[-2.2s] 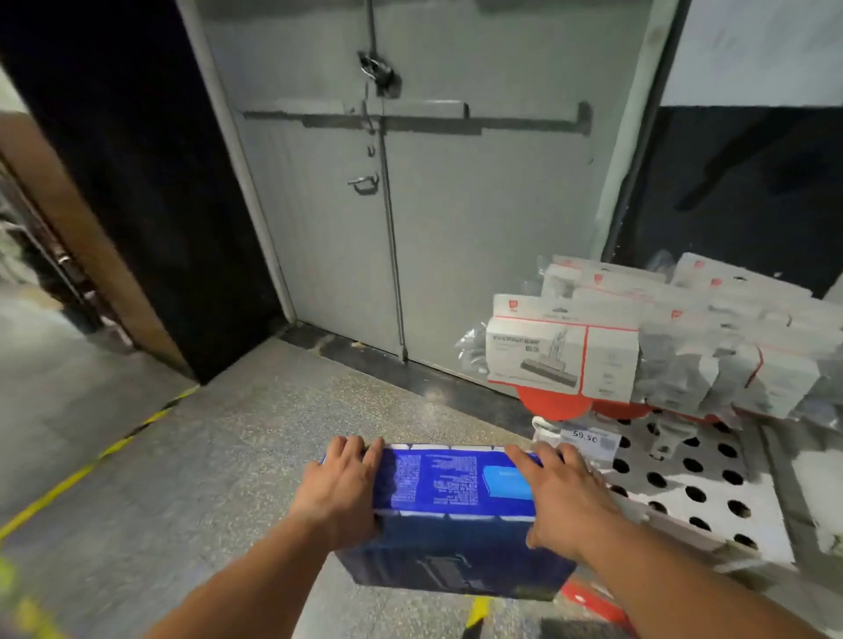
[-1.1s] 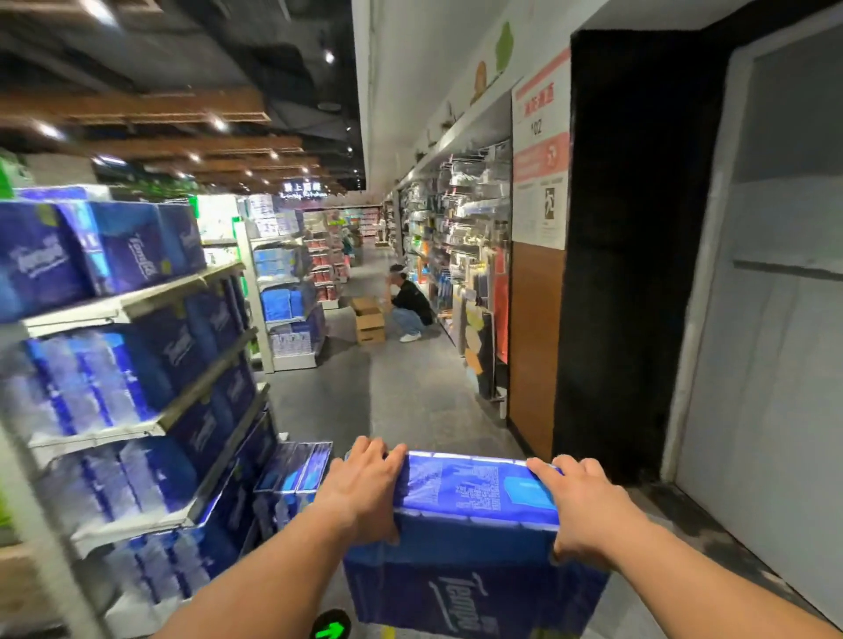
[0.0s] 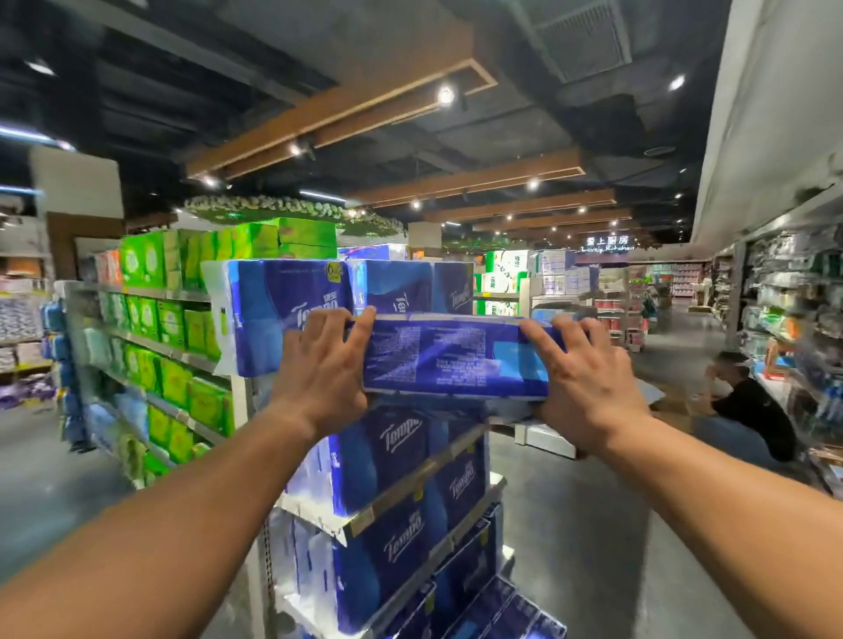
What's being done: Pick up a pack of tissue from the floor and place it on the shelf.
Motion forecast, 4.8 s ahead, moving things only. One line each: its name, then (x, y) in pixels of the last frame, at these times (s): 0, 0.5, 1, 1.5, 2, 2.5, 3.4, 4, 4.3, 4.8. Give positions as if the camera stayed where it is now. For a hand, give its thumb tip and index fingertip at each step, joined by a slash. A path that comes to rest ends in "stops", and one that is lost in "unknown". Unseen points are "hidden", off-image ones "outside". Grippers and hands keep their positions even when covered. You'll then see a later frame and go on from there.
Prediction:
blue Tempo tissue pack: (454, 369) (350, 288) (331, 313) (311, 317) (301, 322) (329, 333) stops
left hand: (382, 404)/(359, 313) (307, 308)/(283, 243) (309, 311)/(293, 273) (303, 284)/(284, 262) (306, 294)/(276, 257) (354, 313)/(331, 294) (619, 484)/(586, 473) outside outside outside
right hand: (525, 399)/(526, 318) (410, 298)/(404, 243) (383, 302)/(368, 260) (356, 277)/(340, 256) (347, 286)/(331, 256) (392, 308)/(389, 292) (645, 463)/(624, 452) (840, 623)/(802, 603) outside/(813, 604) (815, 586)/(780, 569)

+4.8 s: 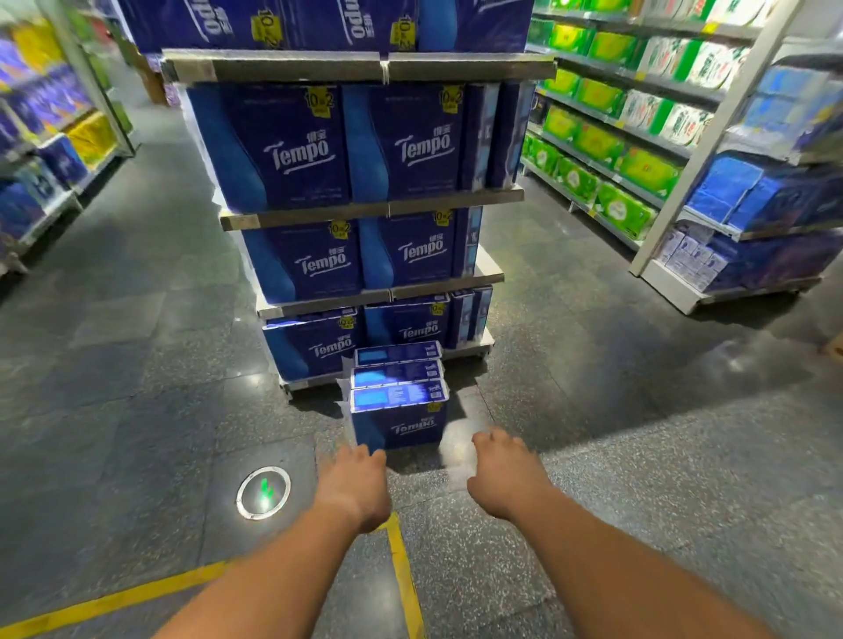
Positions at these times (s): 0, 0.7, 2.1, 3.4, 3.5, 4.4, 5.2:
blue Tempo tissue pack: (399, 415) (399, 415) (395, 381) outside outside outside outside
left hand: (382, 491)/(376, 463) (389, 372)/(379, 359) (374, 376)/(370, 352) outside outside outside outside
right hand: (475, 471)/(477, 440) (421, 370)/(427, 350) (417, 368)/(408, 341) outside outside outside outside

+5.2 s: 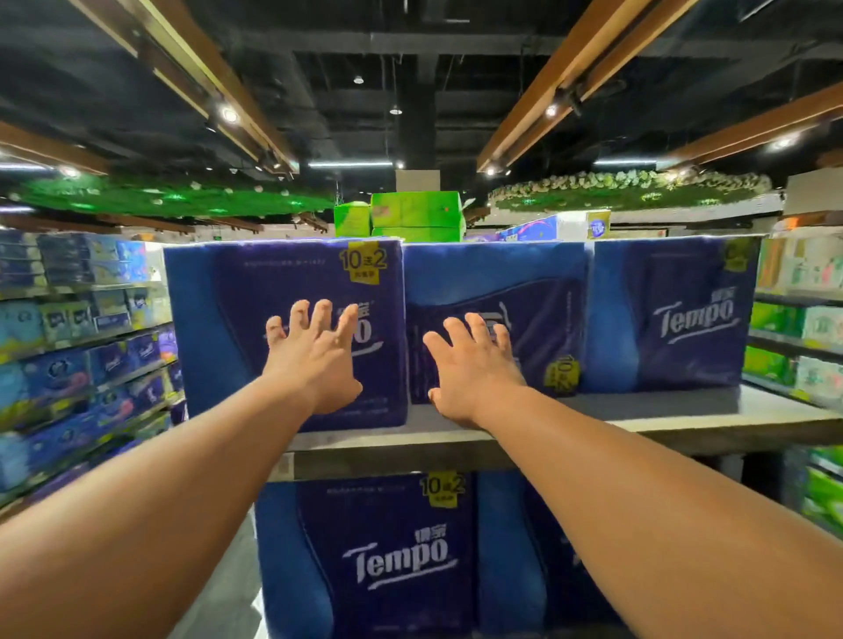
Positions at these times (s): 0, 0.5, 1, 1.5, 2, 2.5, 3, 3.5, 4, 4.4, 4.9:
left hand: (362, 378)/(352, 298) (490, 564)/(461, 408) unknown
right hand: (435, 381)/(429, 330) (664, 542)/(652, 450) unknown

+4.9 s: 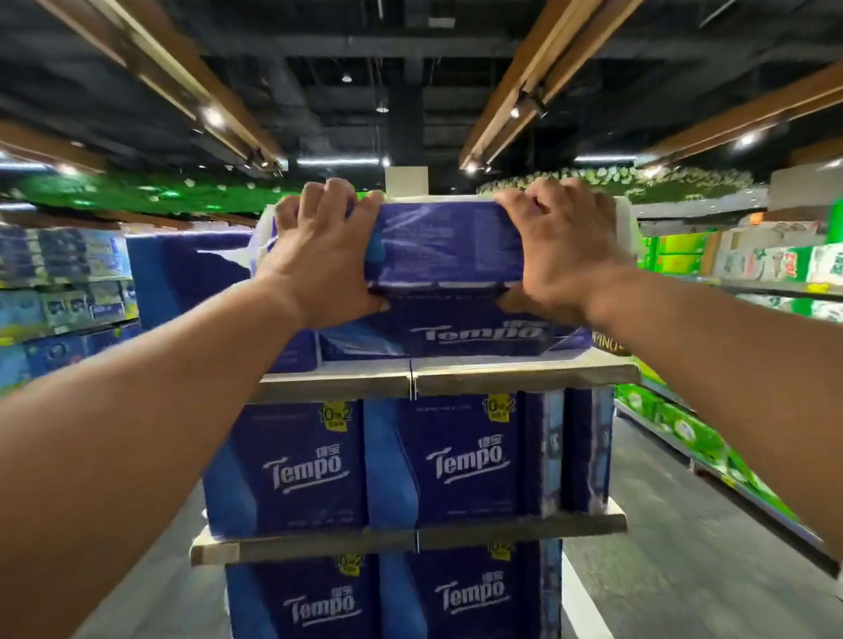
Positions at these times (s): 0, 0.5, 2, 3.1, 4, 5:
blue Tempo tissue pack: (445, 279) (394, 276) (429, 283) stops
left hand: (388, 308)/(374, 194) (362, 283)/(354, 213) (365, 292)/(351, 233) outside outside outside
right hand: (495, 292)/(499, 195) (426, 275)/(422, 212) (404, 293)/(411, 254) outside outside outside

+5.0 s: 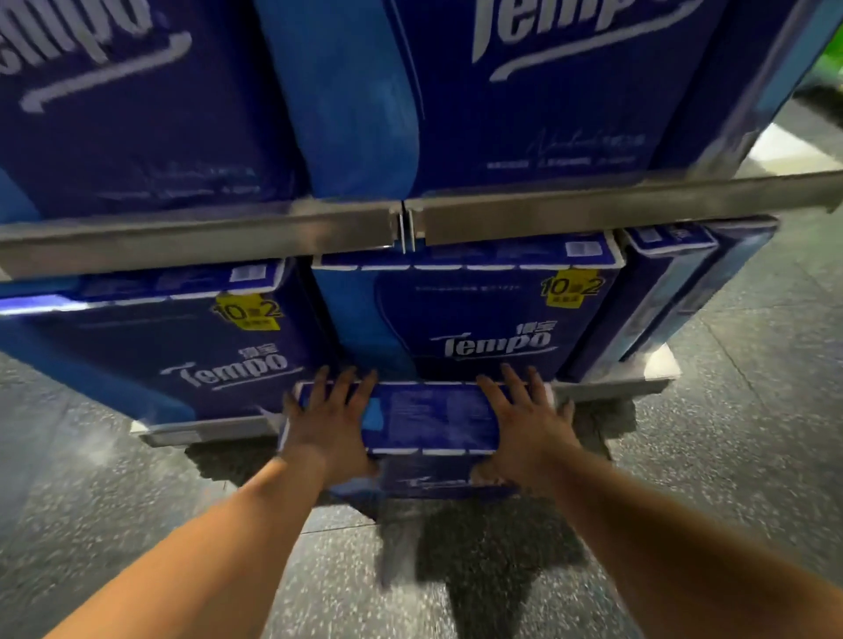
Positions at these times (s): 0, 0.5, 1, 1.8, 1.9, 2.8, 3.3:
left hand: (389, 465)/(369, 366) (368, 483)/(349, 378) unknown

